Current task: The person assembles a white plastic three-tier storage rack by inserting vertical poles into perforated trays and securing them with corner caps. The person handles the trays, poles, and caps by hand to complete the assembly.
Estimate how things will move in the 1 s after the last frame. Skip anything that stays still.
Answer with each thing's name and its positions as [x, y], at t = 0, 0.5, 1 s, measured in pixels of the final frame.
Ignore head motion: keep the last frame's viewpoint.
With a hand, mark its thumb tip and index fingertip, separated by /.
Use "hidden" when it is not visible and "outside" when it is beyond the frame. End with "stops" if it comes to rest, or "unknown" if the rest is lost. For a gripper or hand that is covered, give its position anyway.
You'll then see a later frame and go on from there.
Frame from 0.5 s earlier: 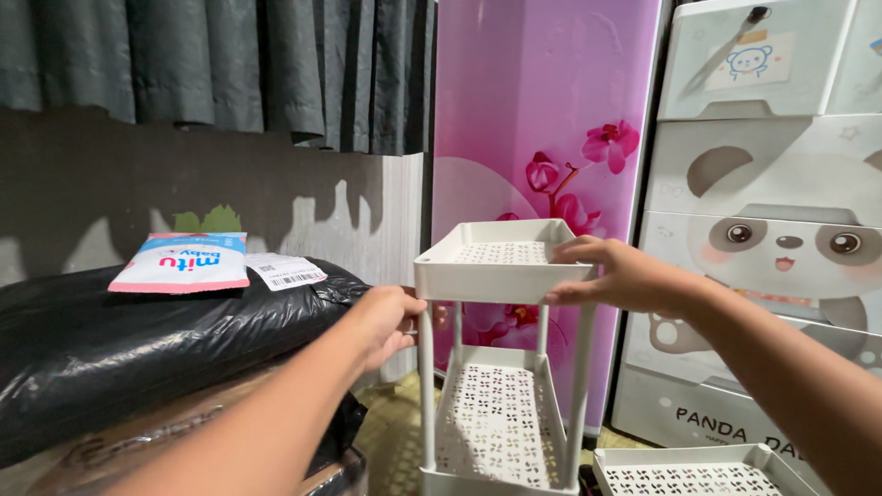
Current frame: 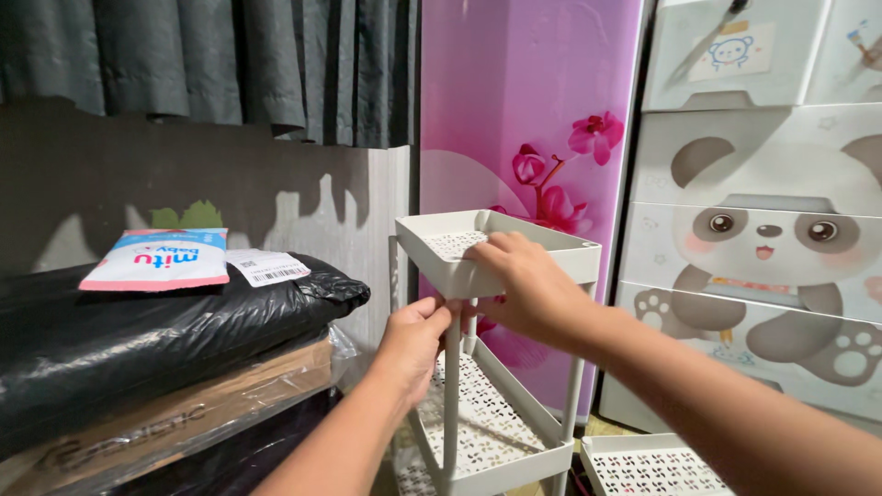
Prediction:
left hand: [454, 302]/[468, 307] [449, 301]/[452, 319] [437, 274]/[438, 288]
right hand: [486, 301]/[475, 263] [473, 301]/[475, 265] [467, 278]/[472, 236]

